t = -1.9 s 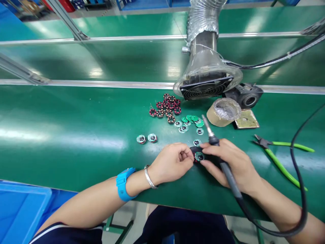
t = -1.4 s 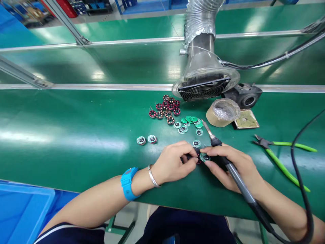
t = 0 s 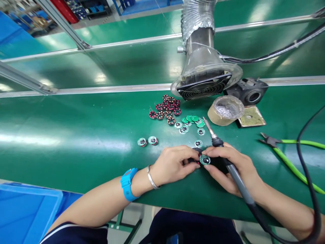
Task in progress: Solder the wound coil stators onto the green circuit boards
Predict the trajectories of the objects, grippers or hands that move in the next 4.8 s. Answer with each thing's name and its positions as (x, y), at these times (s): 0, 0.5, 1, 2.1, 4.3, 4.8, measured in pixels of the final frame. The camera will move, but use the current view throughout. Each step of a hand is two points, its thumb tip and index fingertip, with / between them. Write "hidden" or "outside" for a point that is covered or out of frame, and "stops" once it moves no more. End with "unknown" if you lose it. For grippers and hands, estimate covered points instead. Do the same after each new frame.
soldering iron: (231, 167) (225, 167) (226, 168) (223, 172) (230, 153) (245, 161)
stator with circuit board: (204, 160) (200, 160) (201, 161) (144, 153) hidden hidden
left hand: (198, 166)/(200, 160) (197, 166)/(197, 157) (200, 168)/(202, 163) (147, 159)/(139, 149) unknown
right hand: (209, 166)/(208, 155) (205, 165)/(202, 154) (208, 164)/(203, 155) (209, 169)/(202, 160) (225, 151)/(218, 143) unknown

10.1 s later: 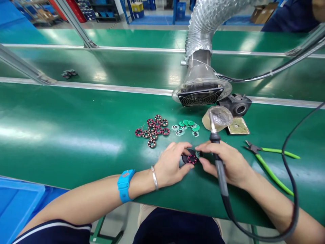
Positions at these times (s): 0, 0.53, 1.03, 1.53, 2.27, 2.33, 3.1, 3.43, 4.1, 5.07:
soldering iron: (219, 163) (210, 166) (211, 173) (234, 173) (229, 189) (229, 189) (229, 188) (229, 188) (229, 188) hidden
round green circuit board: (197, 154) (192, 158) stops
left hand: (190, 165)/(192, 148) (189, 161)/(189, 160) (187, 158)/(188, 159) (184, 157)/(186, 159) stops
right hand: (202, 159)/(199, 151) (198, 163)/(193, 155) (200, 168)/(192, 162) (217, 167)/(211, 147) (216, 180)/(208, 172) stops

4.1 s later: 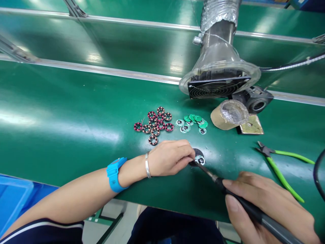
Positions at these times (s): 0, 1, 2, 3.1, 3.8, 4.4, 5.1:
soldering iron: (250, 208) hidden (223, 175) (263, 188) (258, 188) (240, 181) (224, 176)
left hand: (190, 158)/(192, 160) (191, 159)/(192, 160) (194, 164)/(195, 165) (190, 163)/(190, 164) (190, 162)/(191, 164) (188, 164)/(191, 160) (192, 163)/(190, 159)

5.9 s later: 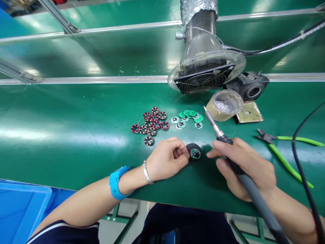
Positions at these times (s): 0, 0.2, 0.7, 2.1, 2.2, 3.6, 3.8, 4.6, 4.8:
soldering iron: (240, 173) (250, 184) (244, 185) (231, 164) (231, 164) (221, 168) (224, 169) (221, 163) (211, 161)
red wound coil stator: (195, 155) (195, 155) (196, 155) (197, 154) (197, 154) (188, 177) stops
round green circuit board: (196, 154) (196, 154) (197, 153) (204, 154) (203, 154) (190, 179) stops
red wound coil stator: hidden hidden hidden hidden hidden (164, 126) (169, 130) (197, 150) (194, 150)
left hand: (185, 158)/(186, 158) (184, 158)/(186, 159) (185, 158)/(186, 160) (192, 158)/(195, 154) (192, 157)/(195, 156) (166, 132)/(170, 119) (170, 132)/(176, 122) (193, 155)/(193, 157) (187, 149)/(182, 145)
right hand: (218, 160)/(211, 145) (231, 176)/(219, 163) (227, 178)/(215, 170) (206, 160)/(205, 147) (205, 160)/(204, 148) (206, 159)/(200, 150) (207, 157)/(201, 149) (204, 156)/(201, 144) (197, 156)/(195, 146)

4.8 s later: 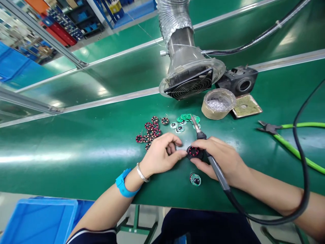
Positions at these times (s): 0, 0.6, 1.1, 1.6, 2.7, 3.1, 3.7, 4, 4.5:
soldering iron: (211, 160) (212, 158) (211, 160) (210, 161) (213, 160) (218, 161) (221, 168) (224, 164) (216, 160)
left hand: (186, 151)/(182, 148) (184, 152)/(184, 148) (184, 154)/(190, 160) (193, 161)/(196, 164) (180, 136)/(183, 131) (174, 139)/(177, 137) (193, 151)/(187, 151) (191, 150)/(188, 150) (194, 159)/(194, 152)
right hand: (197, 156)/(193, 147) (197, 156)/(192, 146) (196, 156)/(192, 146) (197, 156)/(192, 146) (195, 162)/(194, 145) (197, 163)/(197, 147) (199, 161)/(197, 156) (203, 157)/(201, 150) (203, 156)/(193, 146)

